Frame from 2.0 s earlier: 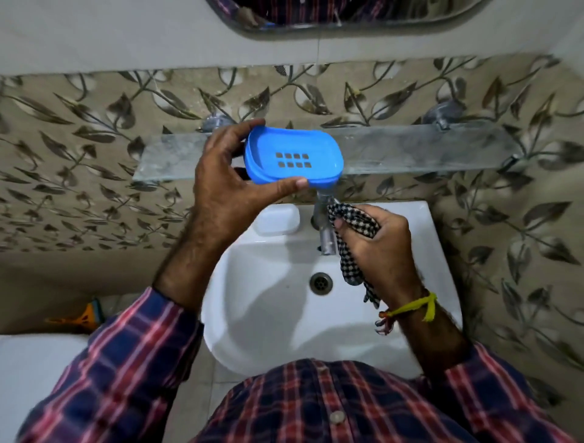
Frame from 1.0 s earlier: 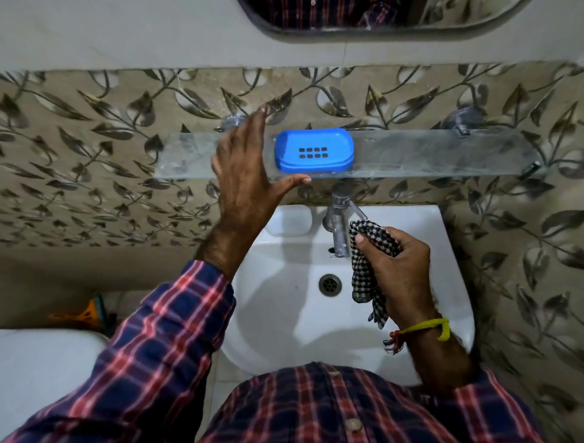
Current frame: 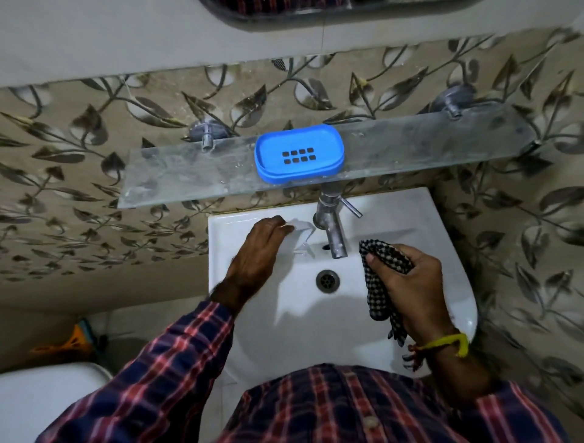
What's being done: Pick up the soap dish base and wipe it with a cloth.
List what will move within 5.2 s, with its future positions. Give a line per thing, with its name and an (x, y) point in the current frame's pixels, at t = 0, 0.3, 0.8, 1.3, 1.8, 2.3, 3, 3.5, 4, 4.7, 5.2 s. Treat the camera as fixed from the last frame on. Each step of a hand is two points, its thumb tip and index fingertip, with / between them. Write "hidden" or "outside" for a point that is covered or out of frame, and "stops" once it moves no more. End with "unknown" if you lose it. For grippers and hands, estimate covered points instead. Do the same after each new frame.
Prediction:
white printed soap dish cover: (290, 237) (291, 248) (313, 257) (350, 247) (342, 263) (343, 253) (339, 259) (333, 258) (347, 256) (334, 272) (341, 282)
black and white checkered cloth: (382, 279) (377, 273) (376, 268) (370, 260) (371, 265) (369, 292) (366, 294) (359, 302) (382, 287) (364, 292) (363, 294)
left hand: (267, 252)/(286, 225) (257, 270)/(291, 232) (311, 287)/(309, 230) (353, 223)/(345, 203) (319, 227)/(348, 211) (312, 217)/(341, 211) (310, 222)/(339, 214) (300, 217)/(334, 212) (357, 280)/(335, 226) (323, 246)/(329, 226) (320, 234)/(347, 232)
right hand: (366, 254)/(374, 254) (363, 254)/(366, 247) (364, 255)/(365, 251) (349, 232)/(351, 232) (340, 235)/(344, 231) (333, 268)/(333, 267) (334, 280)/(337, 282) (328, 304)/(336, 304) (349, 265)/(355, 268) (339, 273)/(337, 273) (337, 276)/(335, 277)

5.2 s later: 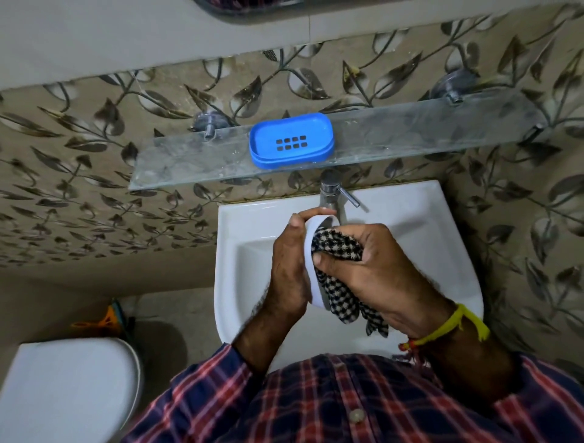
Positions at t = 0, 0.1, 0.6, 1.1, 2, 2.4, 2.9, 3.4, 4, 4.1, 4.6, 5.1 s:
white printed soap dish cover: (320, 260) (316, 254) (316, 251) (310, 243) (315, 247) (313, 253) (309, 264) (324, 283) (319, 263) (314, 259) (309, 249) (319, 242)
black and white checkered cloth: (339, 272) (338, 275) (335, 273) (331, 276) (354, 282) (339, 276) (344, 243) (320, 259) (317, 264) (312, 289) (315, 287) (322, 267)
left hand: (299, 212)/(331, 214) (291, 202)/(325, 208) (293, 197)/(326, 213) (293, 192)/(314, 211) (316, 244)/(311, 204) (304, 227)/(309, 203) (255, 211)/(316, 214) (280, 227)/(343, 231) (270, 226)/(334, 237) (264, 224)/(330, 237) (262, 212)/(315, 225) (273, 205)/(321, 216)
right hand: (315, 254)/(313, 255) (311, 263)/(311, 264) (313, 260)/(310, 256) (309, 274)/(311, 275) (326, 248)/(313, 247) (310, 248)/(312, 250) (324, 248)/(325, 242) (323, 270)/(311, 251) (319, 277)/(306, 260) (310, 299)/(293, 281) (318, 302)/(302, 288) (332, 274)/(320, 263)

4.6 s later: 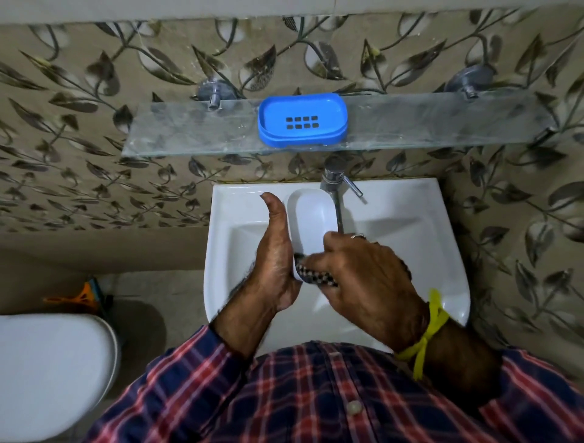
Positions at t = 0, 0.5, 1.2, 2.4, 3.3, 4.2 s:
white printed soap dish cover: (313, 235) (325, 227) (315, 219) (301, 239) (296, 238) (303, 237)
black and white checkered cloth: (316, 273) (324, 254) (314, 230) (331, 237) (330, 234) (321, 231)
left hand: (269, 191)/(319, 211) (281, 185)/(327, 202) (273, 186)/(333, 196) (288, 239)/(299, 220) (286, 228)/(295, 214) (293, 234)/(301, 218)
right hand: (318, 288)/(302, 274) (333, 261)/(322, 250) (313, 246)/(311, 231) (341, 239)/(316, 211) (328, 232)/(308, 208) (326, 216)/(317, 194)

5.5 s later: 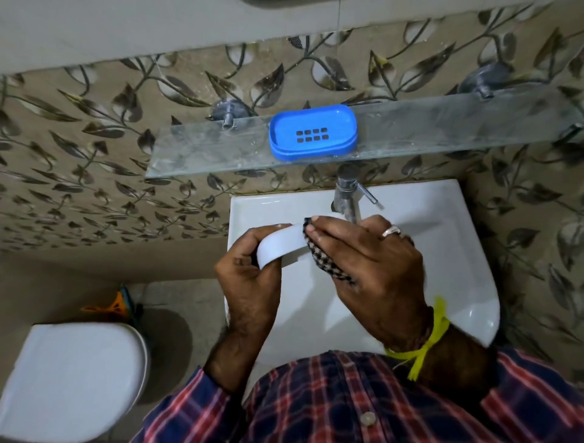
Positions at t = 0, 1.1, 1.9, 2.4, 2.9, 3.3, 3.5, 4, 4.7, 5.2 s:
white printed soap dish cover: (296, 245) (303, 246) (306, 243) (303, 241) (301, 231) (313, 231) (305, 237) (310, 225) (317, 246) (309, 239)
black and white checkered cloth: (327, 258) (335, 255) (324, 253) (342, 244) (342, 238) (342, 235) (333, 254) (354, 236) (333, 224) (327, 245)
left hand: (277, 243)/(285, 228) (285, 250)/(297, 227) (299, 239)/(310, 228) (295, 231)/(295, 225) (306, 209)/(292, 210) (307, 224)/(297, 210) (298, 228)/(313, 218) (330, 237)/(298, 207) (289, 210)/(306, 192) (273, 206)/(316, 192)
right hand: (331, 236)/(317, 220) (346, 237)/(324, 217) (336, 234)/(316, 215) (340, 229)/(330, 206) (343, 220)/(333, 198) (363, 220)/(334, 197) (353, 238)/(328, 219) (355, 222)/(348, 200) (329, 223)/(320, 197) (332, 244)/(311, 220)

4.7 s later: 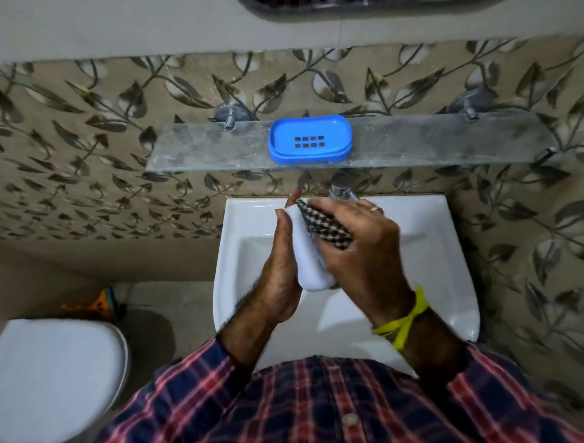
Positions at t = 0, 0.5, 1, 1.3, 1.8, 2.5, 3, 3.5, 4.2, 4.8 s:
white printed soap dish cover: (308, 248) (301, 240) (298, 232) (296, 227) (295, 232) (305, 240) (311, 240) (306, 239) (299, 231) (272, 257)
black and white checkered cloth: (325, 226) (318, 245) (313, 265) (315, 278) (320, 281) (330, 236) (336, 220) (343, 245) (339, 278) (370, 281)
left hand: (284, 211)/(301, 196) (269, 206)/(311, 196) (271, 197)/(310, 188) (261, 192)/(310, 194) (259, 190)/(307, 201) (271, 200)/(330, 203) (284, 201)/(329, 203) (277, 199)/(319, 199) (274, 191)/(312, 203) (271, 222)/(271, 236)
right hand: (321, 225)/(314, 199) (323, 245)/(305, 221) (320, 255)/(305, 236) (321, 266)/(306, 248) (329, 269)/(314, 252) (340, 241)/(323, 211) (337, 227)/(325, 196) (350, 242)/(333, 219) (343, 271)/(327, 247) (355, 274)/(360, 254)

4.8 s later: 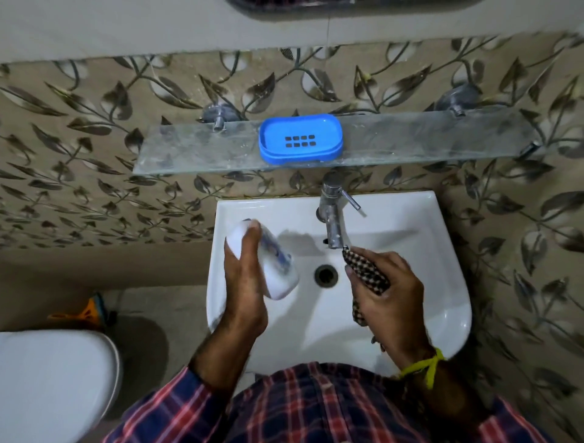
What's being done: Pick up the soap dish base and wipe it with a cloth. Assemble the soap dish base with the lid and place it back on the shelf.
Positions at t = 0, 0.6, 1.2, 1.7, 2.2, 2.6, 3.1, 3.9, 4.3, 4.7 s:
blue slotted soap dish tray: (300, 139) (300, 139) (300, 139) (300, 139) (300, 139) (300, 139) (326, 115) (341, 208) (336, 206) (338, 204)
white printed soap dish cover: (266, 258) (240, 285) (201, 294) (211, 276) (263, 258) (269, 204) (263, 148) (318, 199) stops
black and white checkered cloth: (365, 279) (319, 280) (254, 242) (247, 217) stops
left hand: (264, 223)/(264, 237) (249, 267)/(232, 251) (180, 273)/(191, 273) (187, 265)/(228, 266) (265, 240)/(283, 242) (289, 224)/(246, 171) (275, 168)/(229, 104) (318, 193)/(319, 132) (319, 193)/(319, 140) (330, 190)/(323, 139)
right hand: (350, 271)/(354, 251) (307, 259)/(322, 263) (251, 217)/(258, 224) (276, 223)/(286, 211) (296, 207)/(300, 206) (310, 164)/(334, 108) (333, 141)/(362, 84) (350, 186)/(356, 150) (344, 183)/(346, 151) (343, 178)/(343, 154)

